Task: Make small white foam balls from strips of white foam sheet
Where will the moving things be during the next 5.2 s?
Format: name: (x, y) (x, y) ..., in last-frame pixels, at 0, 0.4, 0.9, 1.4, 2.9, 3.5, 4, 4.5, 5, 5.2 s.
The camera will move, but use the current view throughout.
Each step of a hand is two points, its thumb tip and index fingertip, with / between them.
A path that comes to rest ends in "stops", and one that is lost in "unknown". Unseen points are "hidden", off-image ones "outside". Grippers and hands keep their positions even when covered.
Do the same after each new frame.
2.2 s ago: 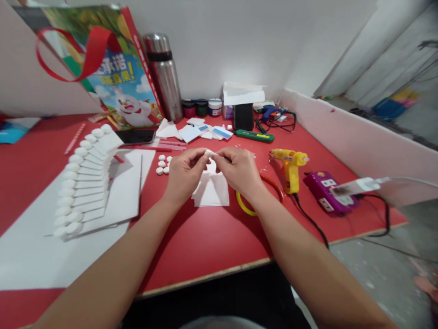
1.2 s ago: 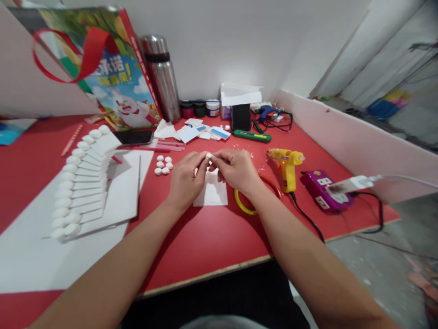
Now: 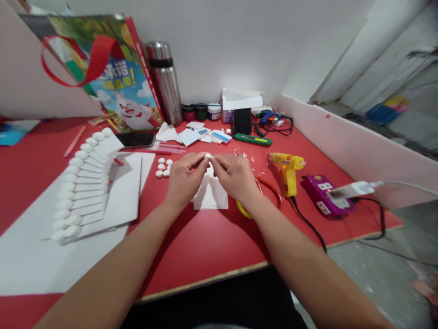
right hand: (213, 159)/(214, 173) (214, 159)/(214, 172) (212, 160)/(216, 174) (217, 150)/(214, 165) (212, 161)/(211, 174) (210, 160)/(208, 167) (211, 160)/(214, 168) (213, 161)/(212, 173) stops

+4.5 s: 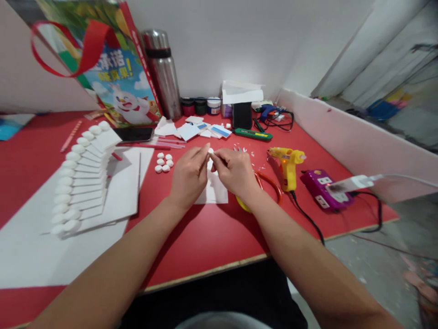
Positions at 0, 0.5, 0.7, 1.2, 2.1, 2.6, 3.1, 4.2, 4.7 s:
left hand: (208, 157)/(214, 146) (212, 157)/(214, 154) (211, 156)/(214, 155) (211, 157)/(215, 149) (211, 158)/(217, 151) (209, 157)/(214, 153) (207, 156)/(215, 151) (210, 160)/(216, 149) (210, 160)/(215, 156)
right hand: (213, 155)/(212, 167) (211, 157)/(213, 168) (210, 154)/(212, 165) (211, 151)/(207, 161) (216, 155)/(216, 157) (207, 155)/(205, 160) (210, 155)/(205, 160) (211, 158)/(210, 165) (208, 160)/(210, 168)

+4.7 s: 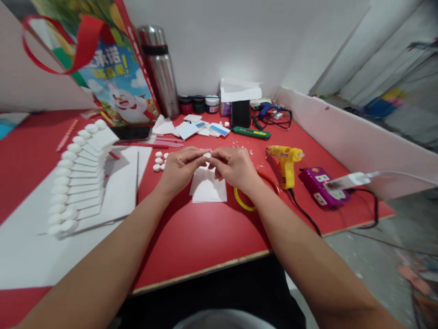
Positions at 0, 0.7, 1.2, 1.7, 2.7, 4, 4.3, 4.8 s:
yellow hot glue gun: (287, 161) (287, 161) (287, 161) (287, 161) hidden (247, 163) stops
left hand: (209, 158)/(214, 154) (215, 164)/(216, 163) (212, 161)/(214, 160) (210, 155)/(211, 157) (209, 153)/(206, 153) (210, 152)/(210, 156) stops
right hand: (207, 158)/(209, 166) (206, 163)/(214, 168) (207, 160)/(212, 168) (213, 155)/(213, 164) (280, 147)/(277, 140) (236, 163)/(235, 179) (235, 163)/(237, 179) (235, 163)/(241, 183)

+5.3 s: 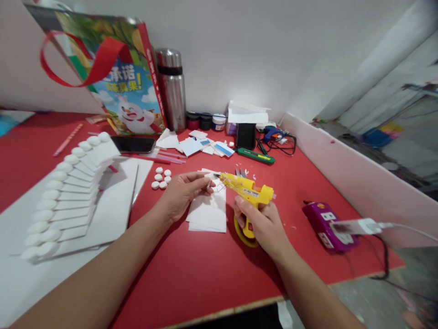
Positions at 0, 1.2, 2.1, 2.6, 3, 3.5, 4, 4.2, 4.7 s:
yellow hot glue gun: (250, 196) (287, 187) stops
right hand: (237, 197)/(243, 219) (272, 185)/(284, 201) (217, 180)/(220, 178) (218, 179)/(221, 179) (219, 181)/(221, 180) (219, 185)/(219, 184) (220, 185)/(219, 188) (220, 185)/(217, 186) (219, 187)/(214, 183)

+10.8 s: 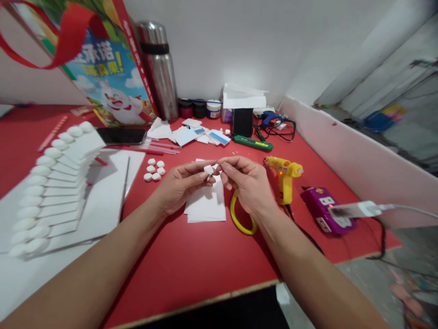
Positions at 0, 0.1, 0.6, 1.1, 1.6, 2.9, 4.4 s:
scissors with yellow and red handles: (247, 199) (247, 199) (247, 199) (247, 199) (247, 199) (247, 199) (242, 207)
left hand: (210, 174)/(213, 163) (209, 172)/(215, 165) (210, 173)/(214, 165) (211, 175)/(218, 167) (209, 172)/(211, 169) (204, 176)/(208, 173) (208, 172)/(206, 168)
right hand: (222, 165)/(220, 164) (221, 164)/(223, 166) (220, 163)/(221, 168) (212, 168)/(216, 170) (227, 155)/(230, 175) (226, 158)/(225, 170) (223, 223)/(236, 197)

